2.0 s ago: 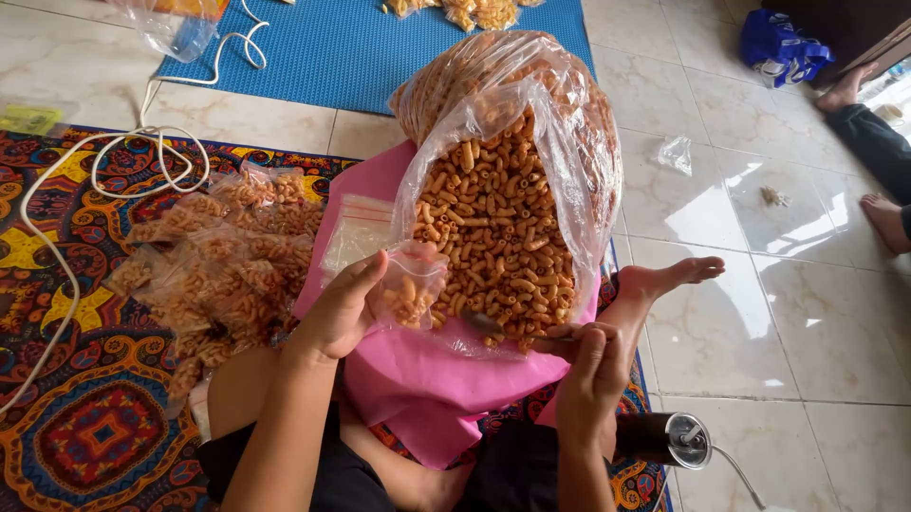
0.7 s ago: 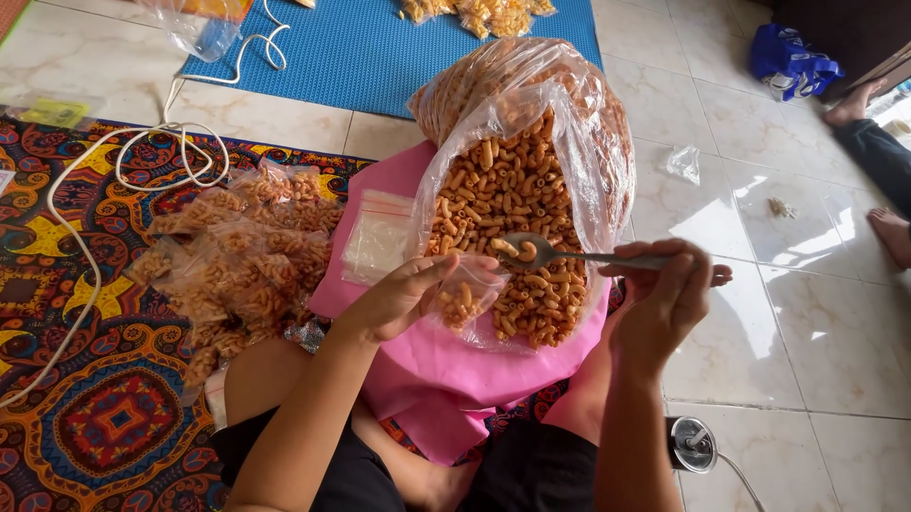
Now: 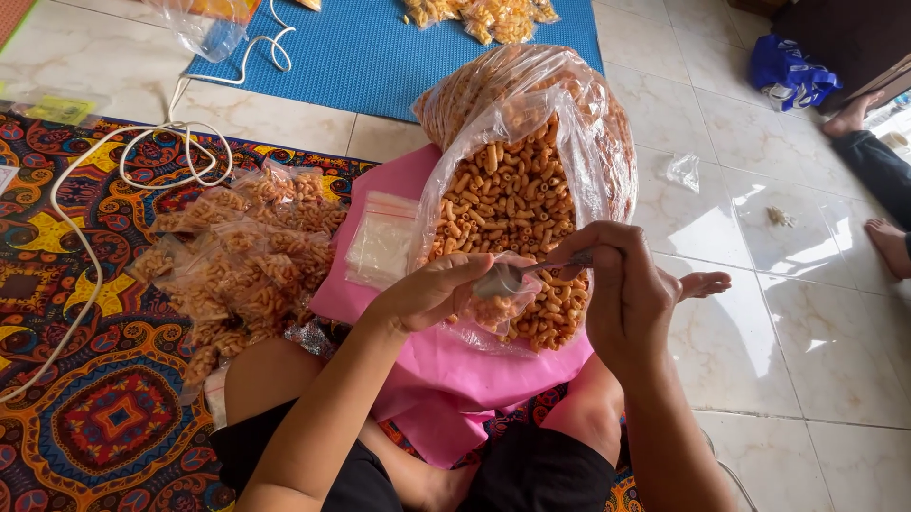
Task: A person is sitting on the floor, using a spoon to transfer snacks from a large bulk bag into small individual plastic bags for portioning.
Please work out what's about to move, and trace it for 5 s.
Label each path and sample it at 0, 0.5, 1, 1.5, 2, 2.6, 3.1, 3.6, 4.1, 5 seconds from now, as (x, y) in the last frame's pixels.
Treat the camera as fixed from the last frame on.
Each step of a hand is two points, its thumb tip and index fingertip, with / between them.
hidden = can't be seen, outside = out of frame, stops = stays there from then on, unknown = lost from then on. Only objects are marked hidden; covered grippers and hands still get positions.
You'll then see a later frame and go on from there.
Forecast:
metal spoon: (541, 266) (621, 279) (551, 289) (546, 273) (556, 261) (586, 275) (593, 345) (551, 304) (588, 288) (581, 290)
small clear zip bag: (497, 299) (464, 281) (447, 282) (456, 292) (481, 295) (488, 299) (476, 329) (468, 324) (475, 301) (501, 312)
left hand: (489, 254)/(522, 268) (449, 239)/(492, 244) (427, 243)/(463, 244) (447, 255)/(472, 261) (473, 257)/(494, 271) (481, 271)/(496, 296) (466, 302)/(506, 309) (458, 291)/(490, 296) (459, 267)/(486, 273) (501, 274)/(523, 302)
right hand: (607, 242)/(573, 247) (729, 295)/(707, 282) (608, 310)/(596, 305) (618, 291)/(599, 288) (647, 252)/(615, 249) (677, 291)/(664, 275) (685, 334)/(660, 329) (623, 323)/(600, 318) (682, 315)/(656, 306) (647, 300)/(615, 286)

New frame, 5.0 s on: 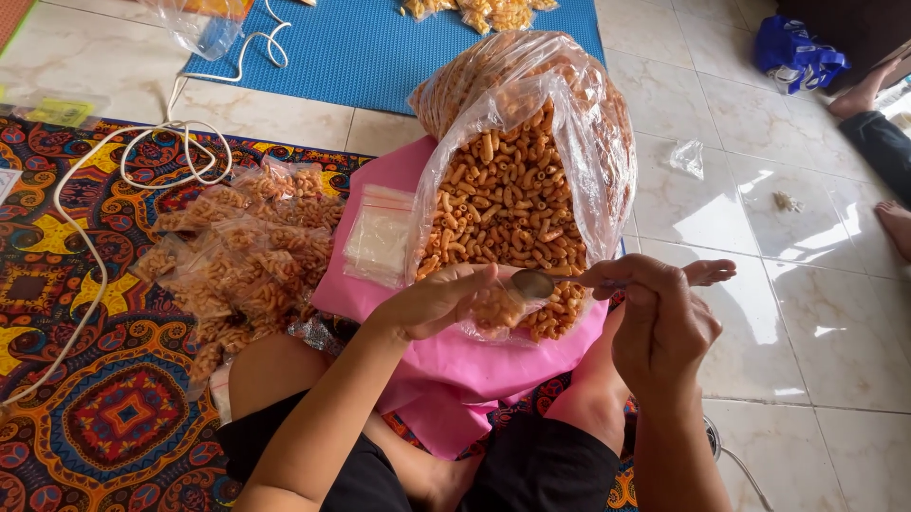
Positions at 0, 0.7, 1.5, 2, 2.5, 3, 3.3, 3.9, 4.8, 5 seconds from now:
metal spoon: (575, 280) (596, 259) (563, 276) (597, 277) (633, 280) (552, 323) (530, 292) (540, 285) (581, 249) (571, 259)
small clear zip bag: (497, 304) (522, 302) (518, 306) (500, 301) (478, 293) (419, 291) (423, 288) (437, 290) (495, 291) (500, 294)
left hand: (496, 266)/(520, 293) (516, 337)/(525, 295) (531, 317)/(535, 302) (519, 317)/(530, 296) (492, 297)/(515, 283) (383, 254)/(440, 265) (395, 256)/(445, 256) (438, 251)/(461, 253) (493, 246)/(512, 274) (494, 255)/(520, 277)
right hand: (641, 288)/(610, 275) (694, 256)/(671, 250) (663, 276)/(632, 276) (710, 283)/(684, 275) (786, 294)/(756, 283) (637, 325)/(615, 325) (603, 307)/(586, 305) (611, 299)/(587, 297) (676, 233)/(636, 234) (661, 258)/(636, 245)

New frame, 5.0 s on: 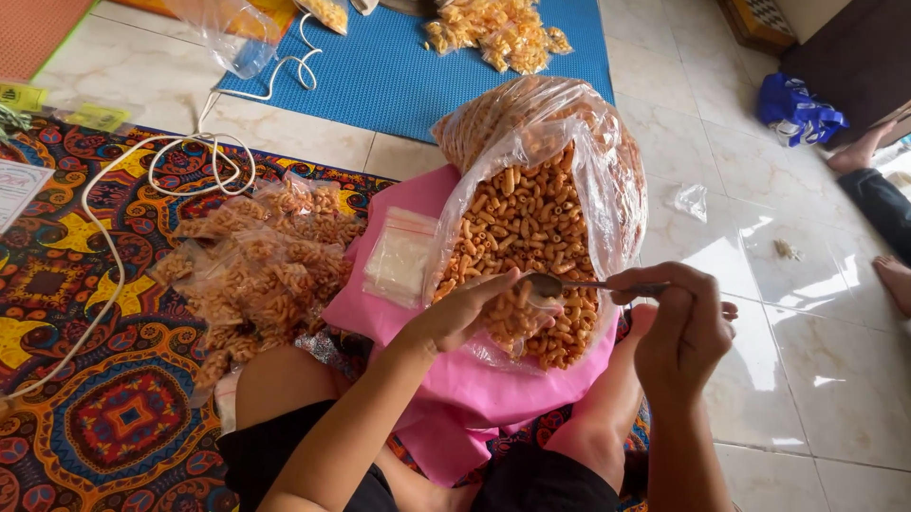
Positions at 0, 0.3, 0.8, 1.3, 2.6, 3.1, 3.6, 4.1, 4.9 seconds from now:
metal spoon: (591, 284) (630, 284) (637, 296) (626, 301) (612, 314) (646, 311) (602, 348) (603, 353) (599, 357)
small clear zip bag: (515, 314) (518, 315) (520, 320) (522, 322) (519, 323) (524, 318) (529, 322) (530, 329) (525, 333)
left hand: (513, 276)/(535, 299) (510, 281)/(533, 300) (514, 287)/(542, 300) (519, 288)/(527, 321) (532, 325)/(538, 325) (536, 324)/(552, 316) (543, 330)/(553, 319) (549, 325)/(555, 321) (531, 336)/(538, 319)
right hand: (676, 289)/(654, 275) (744, 298)/(722, 287) (749, 308)/(730, 296) (722, 317)/(703, 302) (710, 334)/(683, 324) (759, 338)/(745, 333) (551, 345)/(561, 322) (557, 339)/(561, 326) (550, 344)/(552, 334)

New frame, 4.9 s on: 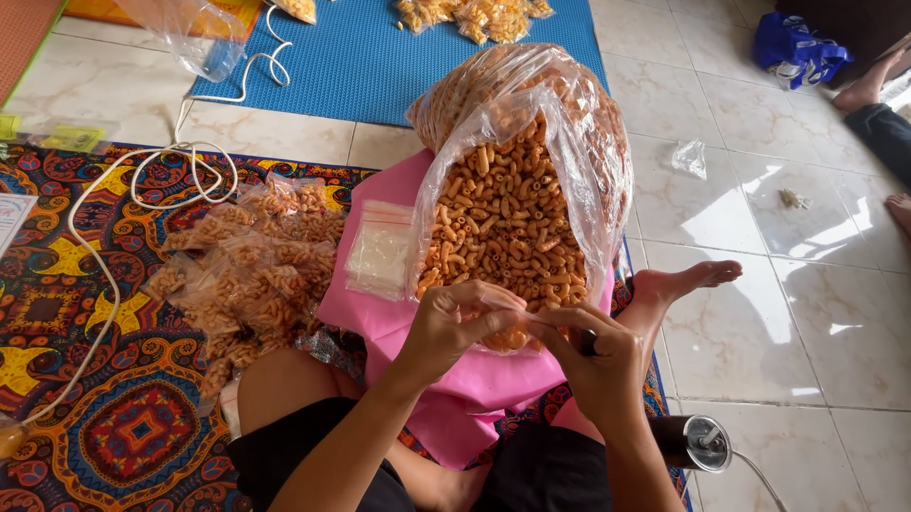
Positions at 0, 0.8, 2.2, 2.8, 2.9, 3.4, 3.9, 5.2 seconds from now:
metal spoon: (585, 341) (628, 417) (579, 393) (531, 373) hidden hidden hidden hidden
small clear zip bag: (505, 324) (237, 265) hidden hidden hidden hidden hidden hidden
small clear zip bag: hidden hidden (369, 231) (460, 392) (456, 393) (474, 326) (484, 326) (454, 336)
left hand: (513, 326)/(518, 308) (214, 259)/(221, 254) (346, 230)/(342, 209) (459, 380)/(455, 367) (462, 385)/(455, 369) (450, 371)/(450, 366) (468, 381)/(480, 374) (467, 368)/(465, 374)
right hand: (534, 332)/(536, 321) (595, 404)/(579, 401) (561, 385)/(539, 386) (486, 387)/(488, 350) (486, 381)/(485, 366) (509, 357)/(509, 347) (480, 385)/(486, 369) (479, 356)/(476, 342)

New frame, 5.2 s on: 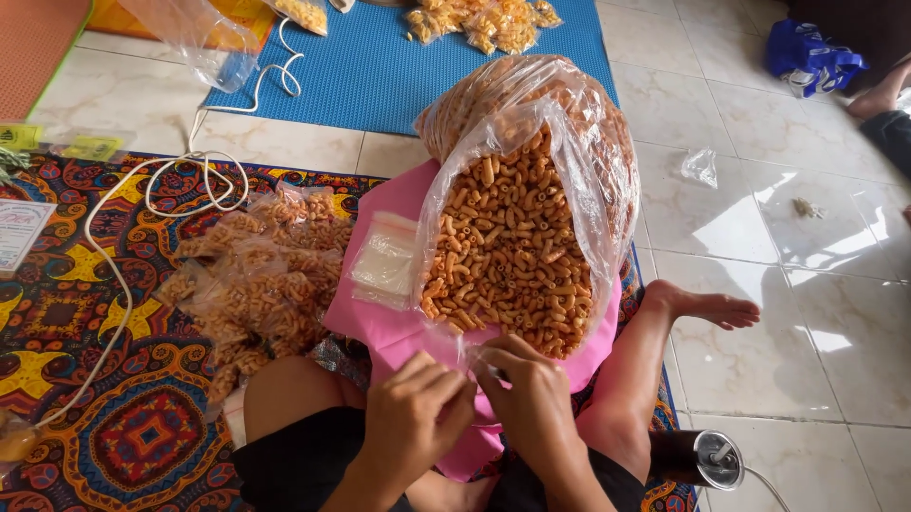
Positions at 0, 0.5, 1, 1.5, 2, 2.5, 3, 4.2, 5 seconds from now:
metal spoon: hidden (554, 388) (559, 366) (563, 348) (533, 320) (577, 303) (587, 258) (571, 245) (524, 328)
small clear zip bag: (453, 353) (468, 389) (472, 405) (431, 358) (430, 334) (441, 324) (486, 304) (494, 282) (446, 265)
left hand: (465, 387)/(463, 393) (429, 385)/(458, 349) (474, 402)/(496, 385) (427, 354)/(443, 328) (428, 333)/(443, 320) (418, 289)/(459, 290) (495, 258)/(517, 266) (491, 251)/(508, 246) (430, 237)/(455, 227)
right hand: (479, 374)/(475, 359) (498, 430)/(493, 392) (517, 423)/(517, 389) (630, 331)/(607, 326) (570, 327)/(556, 330) (667, 311)/(638, 295) (679, 236)/(645, 232) (649, 233)/(611, 234) (591, 319)/(573, 318)

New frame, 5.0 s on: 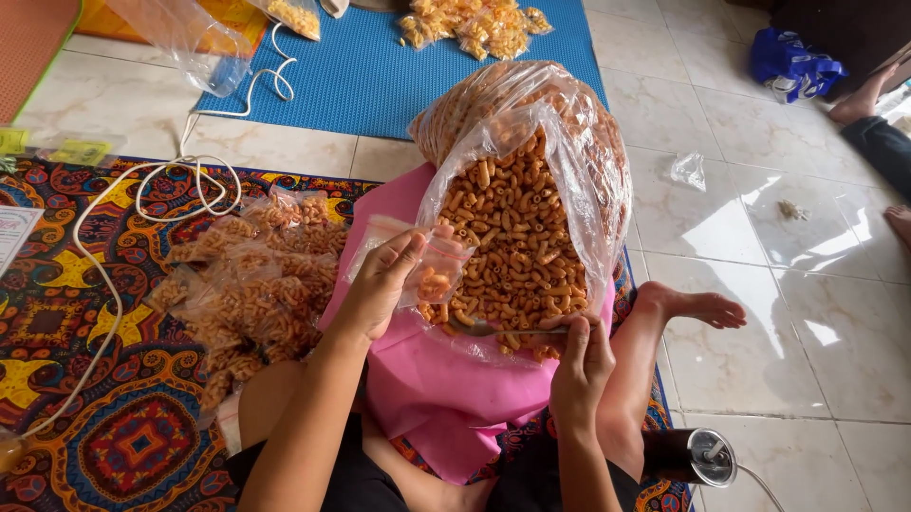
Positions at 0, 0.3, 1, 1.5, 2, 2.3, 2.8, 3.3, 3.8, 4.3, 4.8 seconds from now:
metal spoon: (515, 331) (515, 309) (586, 250) (557, 263) (540, 269) (578, 261) (512, 329) (511, 311) (549, 299) (553, 267) (527, 278)
small clear zip bag: (437, 270) (439, 272) (483, 298) (498, 306) (502, 308) (480, 296) (424, 269) (425, 280) (439, 295) (479, 302) (488, 302)
left hand: (421, 243)/(446, 231) (426, 240)/(448, 236) (475, 254)/(503, 267) (488, 259)/(510, 269) (497, 257)/(519, 270) (476, 258)/(499, 266) (403, 240)/(433, 223) (404, 249)/(435, 240) (429, 265)/(457, 251) (469, 264)/(492, 266) (475, 262)/(505, 262)
right hand: (582, 322)/(564, 321) (591, 307)/(566, 306) (693, 235)/(655, 232) (649, 244)/(617, 244) (616, 232)/(585, 235) (686, 254)/(648, 240) (570, 340)/(560, 339) (563, 331)/(551, 330) (623, 318)/(601, 309) (619, 259)/(588, 255) (589, 274)/(561, 268)

